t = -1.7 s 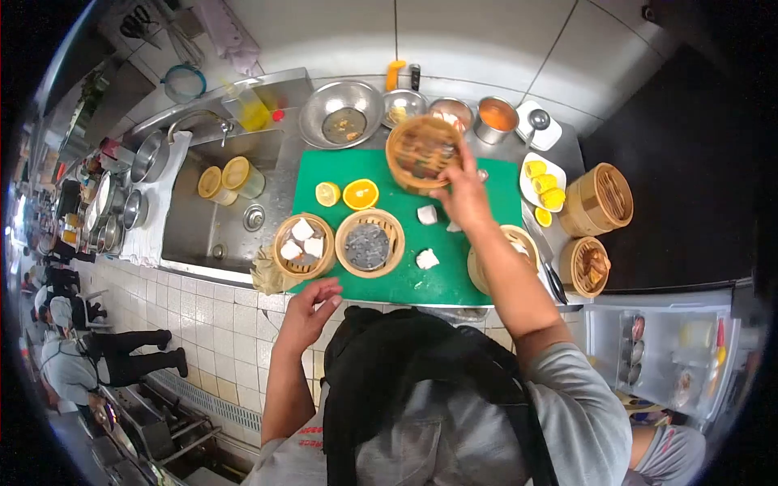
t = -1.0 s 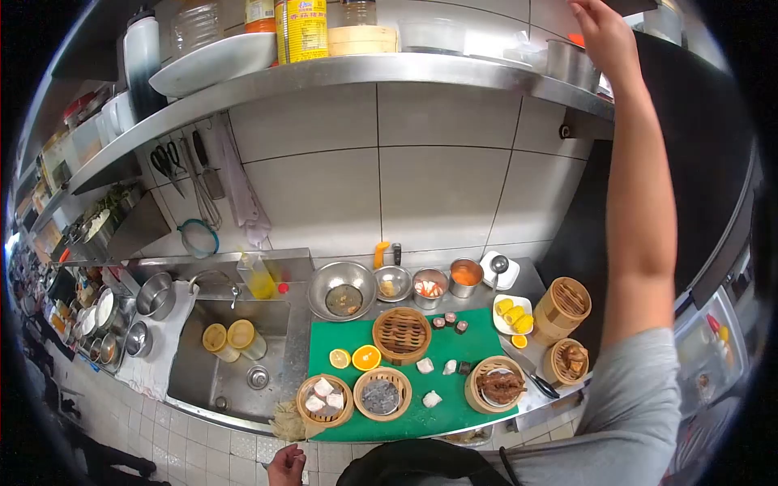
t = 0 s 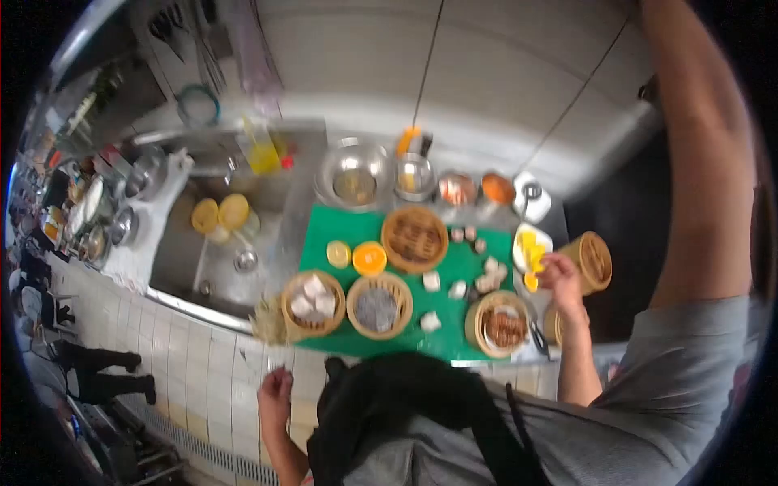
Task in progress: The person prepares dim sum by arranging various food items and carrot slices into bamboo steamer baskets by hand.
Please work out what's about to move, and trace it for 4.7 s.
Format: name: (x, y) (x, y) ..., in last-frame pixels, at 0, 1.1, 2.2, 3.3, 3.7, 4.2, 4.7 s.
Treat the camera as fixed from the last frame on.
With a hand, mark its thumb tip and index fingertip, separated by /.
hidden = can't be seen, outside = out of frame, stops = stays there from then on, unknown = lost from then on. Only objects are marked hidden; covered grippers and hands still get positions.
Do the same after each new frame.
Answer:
bamboo steamer basket: (592, 261) (592, 261) (590, 262) (438, 222) (333, 236) (340, 237) (340, 237)
black perforated liner: hidden hidden (372, 329) (407, 258) (417, 238) stops
black perforated liner: hidden hidden (590, 263) (442, 224) (337, 233) (345, 239) (345, 239)
left hand: (288, 378)/(284, 372) (296, 376)/(290, 361) (365, 337)/(364, 322) (352, 244)/(344, 220) (305, 239)/(307, 233) (294, 252)/(292, 242) (257, 300)/(255, 291)

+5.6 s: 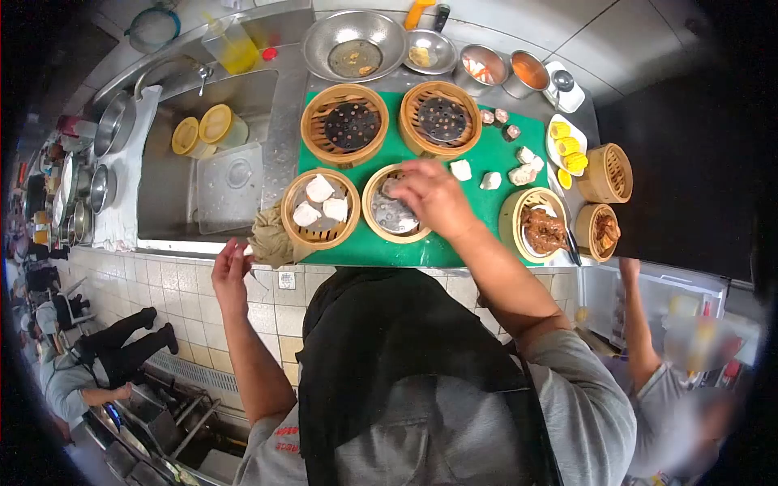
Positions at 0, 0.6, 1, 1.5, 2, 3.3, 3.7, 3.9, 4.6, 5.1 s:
seaweed-wrapped siu mai: (486, 117) (494, 113) (409, 193) stops
seaweed-wrapped siu mai: (501, 115) (501, 115) (501, 115) (498, 115) hidden (386, 216) stops
left hand: (238, 251)/(236, 241) (277, 333)/(276, 331) (278, 310)/(278, 307) (285, 323)/(283, 321) (284, 309)/(283, 307) (291, 302)/(291, 298) (290, 323)/(288, 321) (300, 351)/(298, 349) (294, 323)/(289, 320) (307, 338)/(304, 338)
right hand: (407, 190)/(408, 184) (494, 124)/(496, 107) (421, 204)/(417, 185) (502, 126)/(500, 107) (402, 225)/(389, 201) (668, 93)/(664, 88) (533, 73)/(534, 72) (514, 73)/(512, 69) (518, 72)/(514, 68) (451, 100)/(448, 98)

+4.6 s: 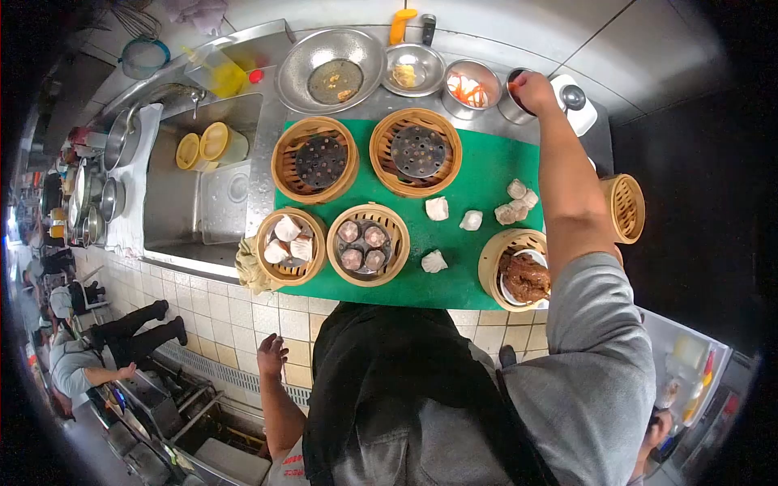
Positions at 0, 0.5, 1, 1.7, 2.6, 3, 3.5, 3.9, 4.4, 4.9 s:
round carrot slice: hidden hidden hidden (438, 145) (455, 135) (463, 131) (426, 164) stops
left hand: (279, 339)/(276, 335) (292, 353)/(291, 351) (294, 357)/(291, 354) (294, 344)/(292, 340) (297, 351)/(294, 347) (305, 354)/(302, 352) (302, 347)/(300, 343) (306, 360)/(305, 357) (302, 350)/(300, 346) (302, 351)/(299, 347)
right hand: (518, 89)/(515, 84) (425, 132)/(424, 128) (515, 92)/(517, 89) (458, 144)/(461, 137) (516, 90)/(518, 89) (478, 130)/(473, 121) (524, 100)/(517, 96) (520, 104)/(519, 103) (528, 102)/(532, 97) (529, 88)/(531, 87)

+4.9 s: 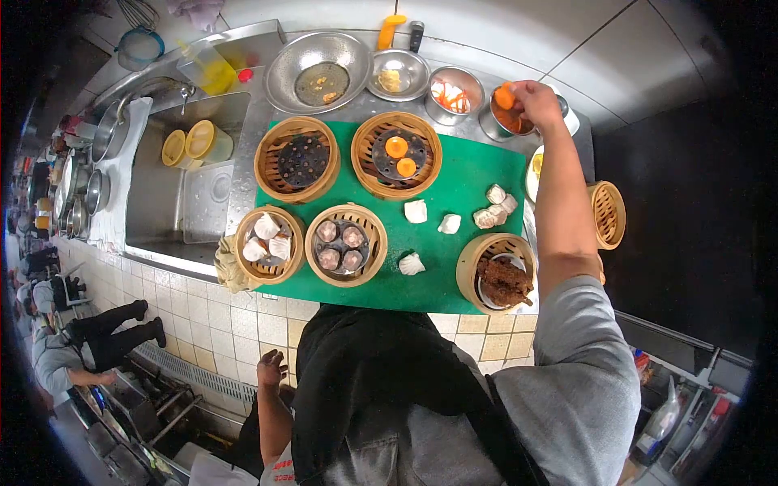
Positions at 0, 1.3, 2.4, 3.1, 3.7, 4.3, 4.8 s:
round carrot slice: (503, 97) (407, 150) hidden (396, 158) stops
white dumpling: (450, 224) (450, 224) (397, 140) (381, 146) stops
white dumpling: (416, 211) (416, 211) (416, 211) (418, 213) (447, 185) (446, 167) (415, 145)
right hand: (512, 95)/(514, 95) (415, 143)/(416, 137) (396, 157)/(404, 140) (421, 231)/(410, 200) (458, 191)/(438, 180) (443, 177)/(441, 155) (417, 145)/(418, 134)

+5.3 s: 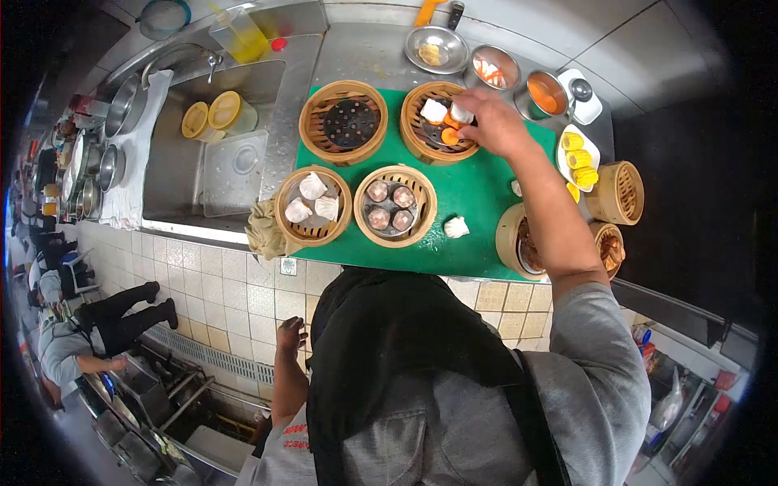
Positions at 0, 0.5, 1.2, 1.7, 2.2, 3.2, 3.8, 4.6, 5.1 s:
white dumpling: (456, 227) (456, 227) (453, 231) (453, 136) stops
right hand: (465, 129)/(458, 100) (466, 130)/(462, 102) (461, 242)/(450, 221) (451, 148)/(466, 138) (524, 171)/(539, 153) unknown

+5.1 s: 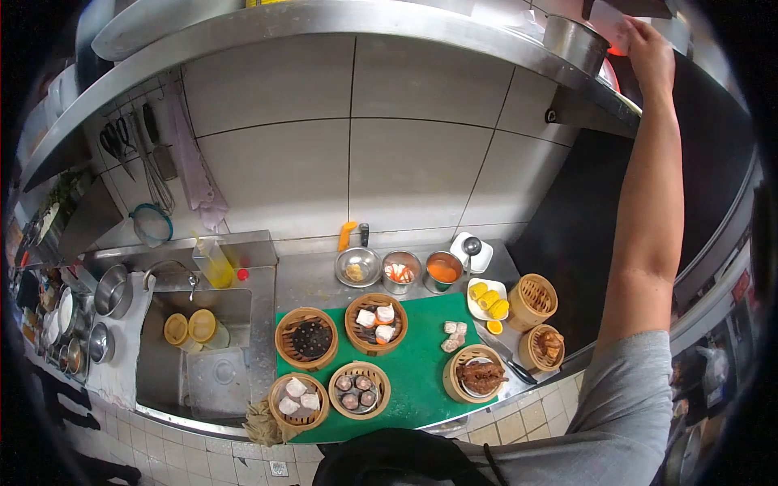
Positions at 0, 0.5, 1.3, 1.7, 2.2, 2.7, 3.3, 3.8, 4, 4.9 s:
round pleated dumpling: (461, 328) (461, 328) (461, 328) (461, 328) (461, 328) (460, 316) (332, 326) (295, 336) stops
round pleated dumpling: (450, 327) (450, 327) (450, 327) (447, 324) (431, 319) (431, 319) (431, 319) (431, 319) (431, 319) (305, 324)

